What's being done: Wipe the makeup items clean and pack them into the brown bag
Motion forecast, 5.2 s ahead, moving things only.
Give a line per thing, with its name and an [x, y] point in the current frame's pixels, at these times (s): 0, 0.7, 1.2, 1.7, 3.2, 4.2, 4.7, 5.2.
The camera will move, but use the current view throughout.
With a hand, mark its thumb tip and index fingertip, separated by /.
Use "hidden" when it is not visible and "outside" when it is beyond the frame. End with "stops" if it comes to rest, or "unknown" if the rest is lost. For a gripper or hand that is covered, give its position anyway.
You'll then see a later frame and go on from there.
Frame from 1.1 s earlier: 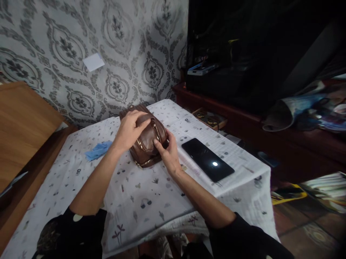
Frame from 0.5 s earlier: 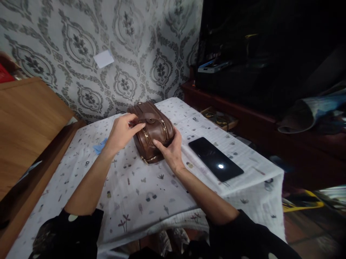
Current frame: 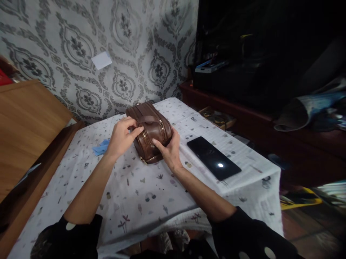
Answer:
left hand: [142, 127]/[137, 132] [158, 119]/[157, 121] [158, 117]/[156, 122] [163, 124]/[160, 129] [143, 133]/[142, 136] [159, 129]/[161, 123] [161, 126]/[160, 128] [150, 131]/[148, 131]
right hand: [153, 139]/[168, 126] [158, 137]/[169, 125] [160, 132]/[169, 125] [160, 132]/[168, 125] [151, 142]/[170, 125] [157, 138]/[170, 125] [158, 138]/[170, 124] [153, 142]/[170, 124]

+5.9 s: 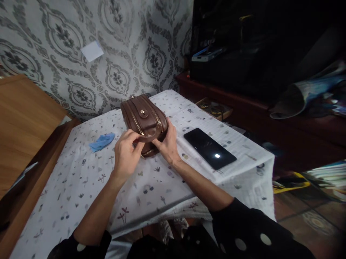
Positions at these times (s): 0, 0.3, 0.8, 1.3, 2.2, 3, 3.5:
left hand: [143, 136]/[142, 143] [145, 128]/[148, 122] [158, 121]/[156, 122] [160, 127]/[160, 132] [148, 151]/[151, 155] [151, 166]/[156, 165] [144, 164]/[154, 154]
right hand: [148, 135]/[166, 116] [152, 133]/[166, 117] [156, 131]/[166, 117] [156, 133]/[166, 117] [156, 134]/[167, 117] [199, 153]/[207, 132] [206, 159]/[212, 136]

